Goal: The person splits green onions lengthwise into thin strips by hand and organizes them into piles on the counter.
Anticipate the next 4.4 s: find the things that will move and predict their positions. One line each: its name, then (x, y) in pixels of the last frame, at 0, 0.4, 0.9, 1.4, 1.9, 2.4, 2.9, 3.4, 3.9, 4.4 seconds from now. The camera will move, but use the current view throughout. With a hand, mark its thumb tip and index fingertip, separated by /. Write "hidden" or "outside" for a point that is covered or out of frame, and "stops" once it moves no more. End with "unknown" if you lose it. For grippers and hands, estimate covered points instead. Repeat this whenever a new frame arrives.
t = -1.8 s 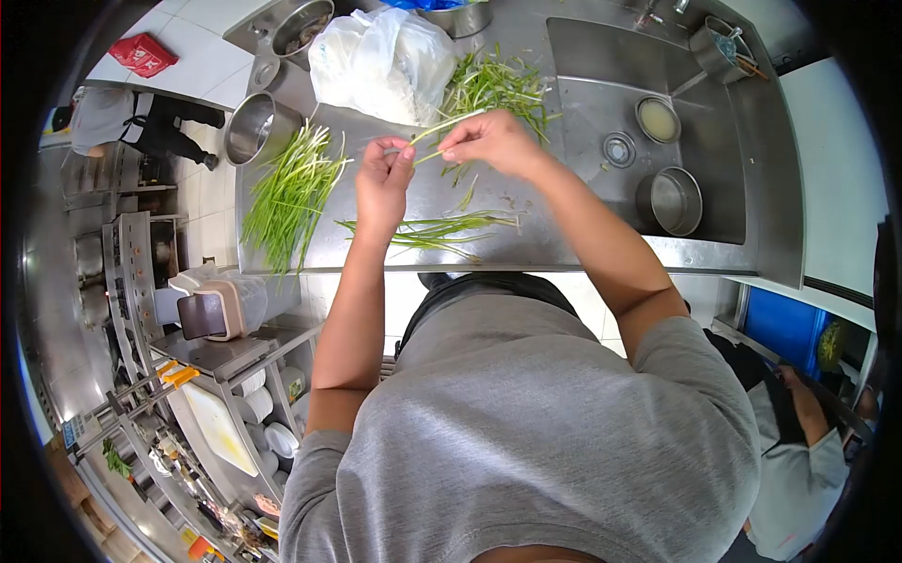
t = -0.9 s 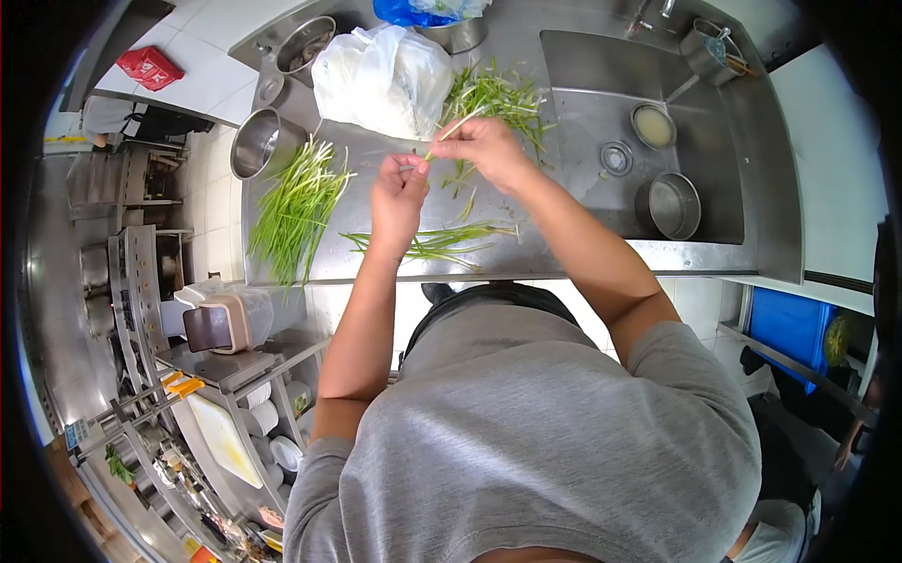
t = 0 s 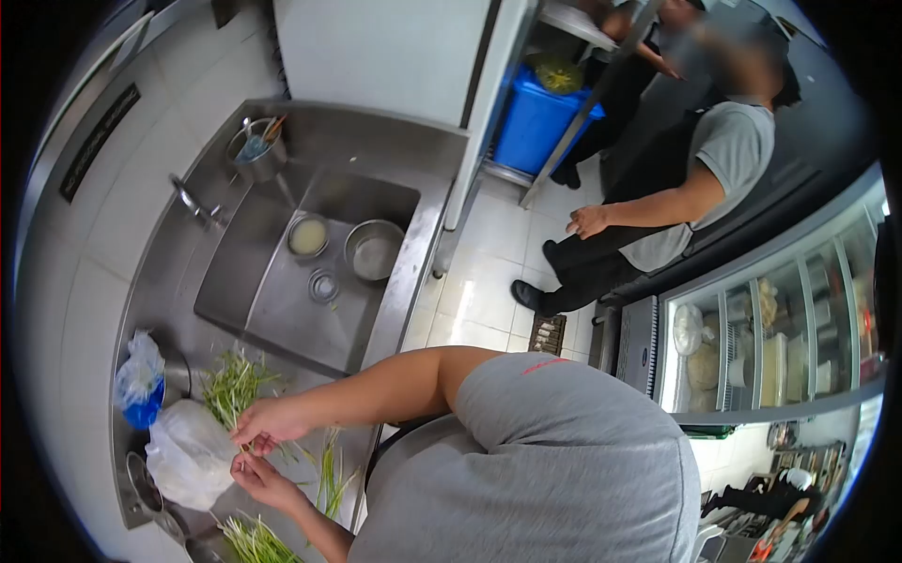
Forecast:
small bunch of green onions: (245, 450) (243, 394) (372, 239) (353, 279) (250, 396) (257, 411) (258, 405) (263, 396) (201, 418) (181, 558)
left hand: (244, 456)/(245, 456) (254, 426)/(255, 421) (224, 424)/(221, 417) (238, 342)/(240, 333) (220, 383)/(217, 372) (211, 399)/(211, 393) (191, 384)/(198, 387) (215, 382)/(217, 375) (152, 435)/(156, 431) outside
right hand: (237, 439)/(239, 444) (232, 394)/(235, 393) (367, 202)/(367, 203) (343, 262)/(339, 258) (232, 396)/(235, 392) (230, 418)/(232, 412) (232, 407)/(236, 400) (233, 396)/(241, 389) (250, 412)/(258, 406) (246, 409)/(250, 406)

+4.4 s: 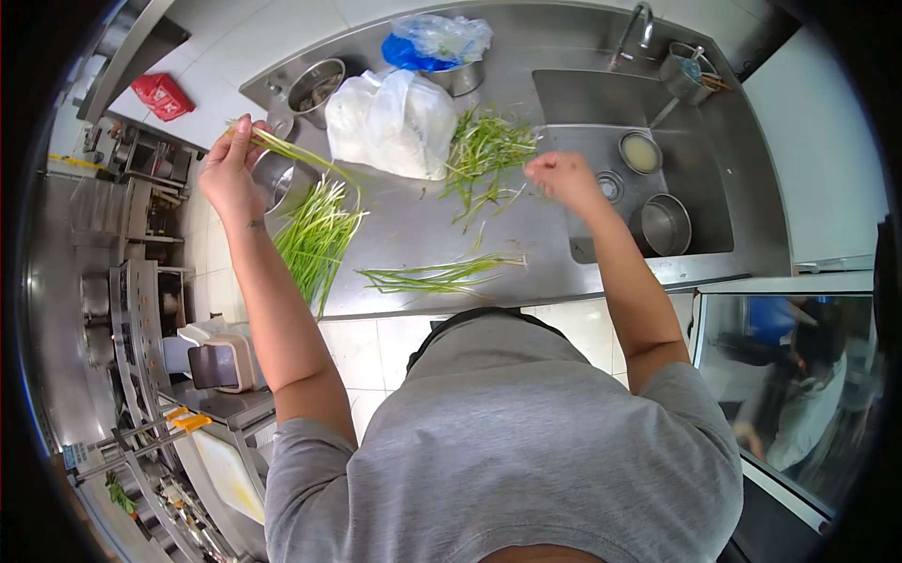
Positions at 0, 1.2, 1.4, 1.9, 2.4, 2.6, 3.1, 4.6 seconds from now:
small bunch of green onions: (448, 270) (460, 265) (461, 248) (443, 223) (445, 219) (450, 224) (459, 204) (462, 215)
left hand: (242, 123)/(248, 122) (429, 270)/(428, 255) (440, 255)/(440, 244) (415, 232)/(417, 234) (428, 225)/(430, 217) (453, 219)/(450, 214) (461, 210)/(461, 209) (455, 220)/(450, 223)
right hand: (528, 170)/(529, 173) (489, 255)/(485, 250) (471, 245)/(470, 238) (514, 221)/(514, 217) (466, 214)/(461, 203) (473, 207)/(473, 202) (512, 181)/(509, 179) (490, 188)/(490, 183)

